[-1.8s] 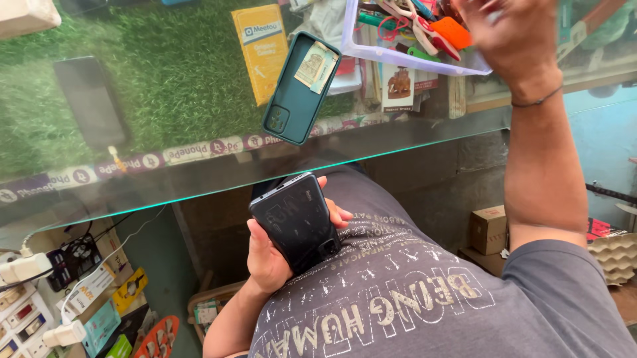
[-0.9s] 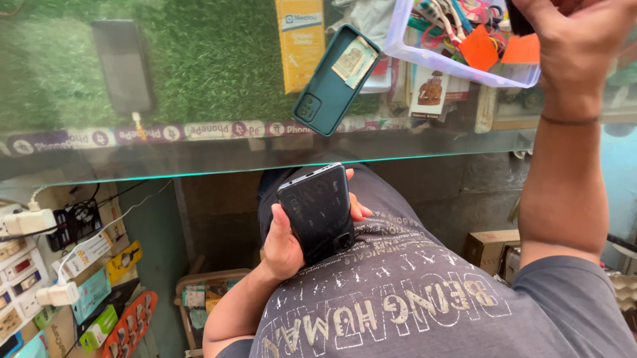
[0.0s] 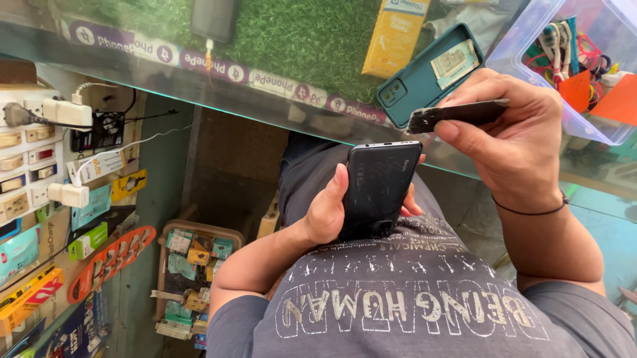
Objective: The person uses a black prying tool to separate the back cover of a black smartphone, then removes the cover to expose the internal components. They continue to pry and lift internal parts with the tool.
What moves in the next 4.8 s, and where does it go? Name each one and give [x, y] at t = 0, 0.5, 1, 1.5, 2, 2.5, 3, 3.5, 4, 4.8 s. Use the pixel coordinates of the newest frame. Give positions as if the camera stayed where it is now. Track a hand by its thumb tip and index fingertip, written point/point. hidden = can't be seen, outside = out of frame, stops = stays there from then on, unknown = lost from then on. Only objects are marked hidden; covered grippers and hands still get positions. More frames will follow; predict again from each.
black smartphone: [379, 189] [409, 161] [396, 154] [397, 143] [419, 142] [427, 129] [426, 125] [423, 127] [406, 135] [405, 148]
black prying tool: [456, 115] [475, 102] [457, 103] [451, 94] [477, 88] [481, 71] [470, 65] [461, 65] [471, 82] [474, 102]
glossy phone back cover: [379, 191] [409, 163] [396, 155] [397, 145] [419, 144] [427, 131] [426, 127] [423, 129] [407, 136] [406, 149]
left hand: [327, 161]/[407, 161] [372, 134]/[436, 140] [364, 127]/[425, 135] [366, 120]/[419, 149] [388, 117]/[436, 144] [399, 102]/[447, 131] [397, 93]/[443, 137] [391, 95]/[440, 138] [403, 99]/[429, 129] [407, 116]/[419, 166]
right hand: [439, 128]/[451, 115] [455, 108]/[466, 94] [443, 101]/[435, 88] [431, 98]/[431, 84] [463, 99]/[456, 85] [461, 87]/[459, 76] [446, 80]/[445, 70] [435, 79]/[436, 70] [447, 96]/[451, 85] [444, 110]/[450, 102]

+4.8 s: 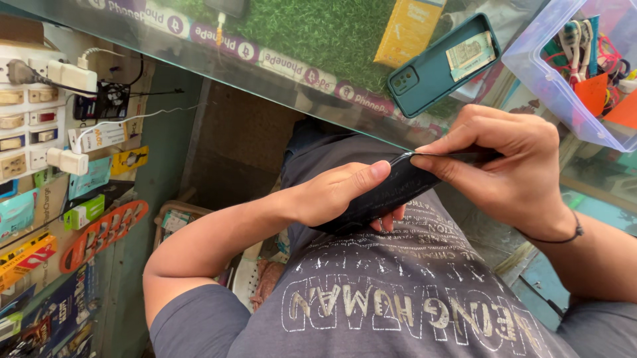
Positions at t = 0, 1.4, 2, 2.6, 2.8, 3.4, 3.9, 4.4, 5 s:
black smartphone: [378, 194] [379, 216] [377, 221] [373, 224] [369, 225] [359, 228] [350, 230] [345, 232] [377, 199]
black prying tool: [460, 155] [479, 188] [463, 197] [460, 203] [453, 204] [417, 207] [396, 211] [371, 205] [405, 152]
glossy phone back cover: [379, 196] [379, 219] [377, 223] [373, 227] [369, 228] [359, 231] [350, 233] [346, 234] [377, 200]
left hand: [382, 161]/[396, 214] [336, 186]/[396, 200] [352, 204]/[402, 207] [351, 206]/[401, 213] [350, 202]/[400, 213] [340, 190]/[394, 217] [338, 195]/[392, 226] [332, 188]/[376, 209] [348, 230]/[369, 173]
right hand: [425, 159]/[432, 152] [450, 203]/[457, 199] [434, 214]/[435, 201] [437, 217]/[445, 209] [430, 217]/[440, 210] [393, 220]/[403, 213] [371, 226]/[379, 212] [343, 219]/[360, 208] [374, 162]/[388, 162]

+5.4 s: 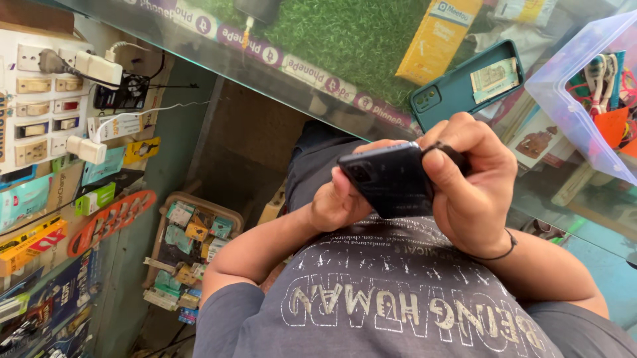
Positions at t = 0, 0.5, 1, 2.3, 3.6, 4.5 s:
black smartphone: [391, 179] [376, 193] [372, 190] [365, 178] [394, 201] [393, 205]
black prying tool: [448, 155] [437, 177] [431, 163] [430, 134] [450, 150] [437, 152]
glossy phone back cover: [391, 181] [376, 195] [372, 192] [365, 180] [394, 203] [393, 207]
left hand: [330, 170]/[393, 143] [319, 171]/[396, 157] [322, 165]/[396, 151] [336, 134]/[401, 136] [365, 161]/[422, 174] [360, 164]/[419, 195]
right hand: [428, 158]/[437, 165] [422, 173]/[429, 184] [413, 157]/[422, 166] [393, 140]/[410, 132] [411, 161]/[428, 155] [397, 164]/[418, 160]

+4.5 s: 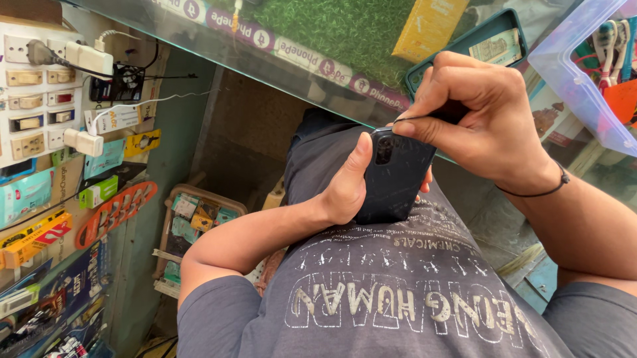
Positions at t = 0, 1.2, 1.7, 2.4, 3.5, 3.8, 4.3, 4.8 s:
black smartphone: [394, 175] [374, 172] [369, 172] [363, 166] [337, 82] [337, 76] [358, 91] [377, 135]
black prying tool: [440, 113] [466, 120] [461, 128] [421, 128] [436, 156] [433, 166] [466, 107] [396, 67]
glossy phone back cover: [394, 177] [374, 174] [369, 174] [363, 168] [337, 82] [337, 76] [358, 91] [377, 135]
left hand: [358, 131]/[421, 164] [320, 139]/[408, 143] [314, 141]/[403, 144] [310, 138]/[393, 143] [260, 56]/[363, 52] [256, 55]/[360, 43] [252, 55]/[355, 50] [359, 123]/[364, 101]
right hand: [397, 129]/[420, 123] [432, 118]/[442, 117] [421, 124]/[435, 115] [401, 137]/[408, 122] [400, 153]/[416, 129] [392, 148]/[415, 124] [420, 115]/[436, 108] [381, 105]/[393, 83]

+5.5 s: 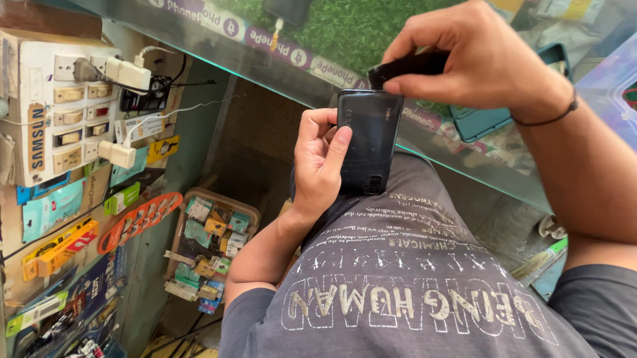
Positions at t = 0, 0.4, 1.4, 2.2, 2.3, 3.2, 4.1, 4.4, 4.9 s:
black smartphone: [366, 141] [373, 143] [383, 164] [392, 171] [394, 170] [393, 164] [379, 161] [373, 162] [363, 158]
black prying tool: [408, 69] [400, 66] [405, 112] [416, 128] [414, 129] [428, 125] [435, 122] [426, 127] [411, 155]
glossy phone back cover: [366, 142] [373, 144] [383, 165] [392, 172] [394, 171] [393, 166] [379, 163] [373, 164] [363, 159]
left hand: [346, 131]/[342, 119] [357, 137]/[348, 120] [365, 129]/[357, 130] [378, 137]/[370, 136] [379, 137]/[371, 136] [380, 129]/[370, 130] [361, 126]/[354, 128] [353, 128]/[348, 129] [337, 129]/[334, 129]
right hand: [398, 87]/[395, 69] [392, 90]/[389, 73] [405, 127]/[405, 114] [416, 142]/[419, 128] [419, 142]/[421, 129] [430, 140]/[425, 125] [420, 129]/[418, 117] [409, 128]/[413, 120] [396, 155]/[397, 149]

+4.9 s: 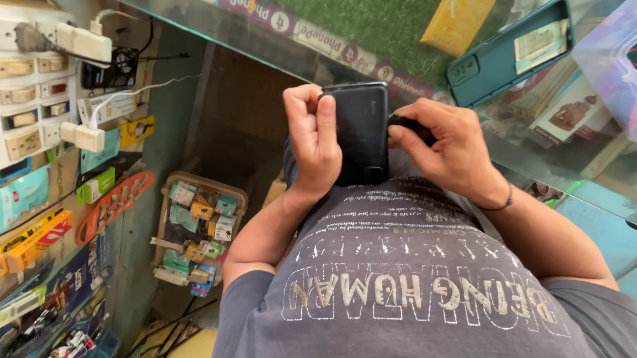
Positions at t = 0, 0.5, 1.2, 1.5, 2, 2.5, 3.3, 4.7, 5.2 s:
black smartphone: [357, 133] [360, 137] [357, 131] [351, 123] [355, 107] [355, 73] [354, 41] [322, 35] [327, 30]
black prying tool: [413, 128] [415, 136] [416, 136] [420, 133] [475, 86] [471, 90] [462, 98] stops
glossy phone back cover: [357, 135] [360, 139] [357, 136] [351, 126] [355, 108] [356, 74] [359, 43] [328, 16] [359, 19]
left hand: [328, 101]/[324, 101] [332, 103]/[327, 103] [325, 116]/[323, 79] [323, 105]/[373, 74] [330, 83]/[382, 65] [330, 46]/[379, 40] [330, 15]/[377, 2] [308, 7]/outside [310, 5]/outside
right hand: [394, 130]/[396, 123] [395, 139]/[396, 133] [395, 137]/[395, 134] [400, 128]/[406, 124] [451, 77]/[473, 50] [362, 66]/[372, 5] outside [371, 80]/[379, 58] [385, 59]/[394, 58]

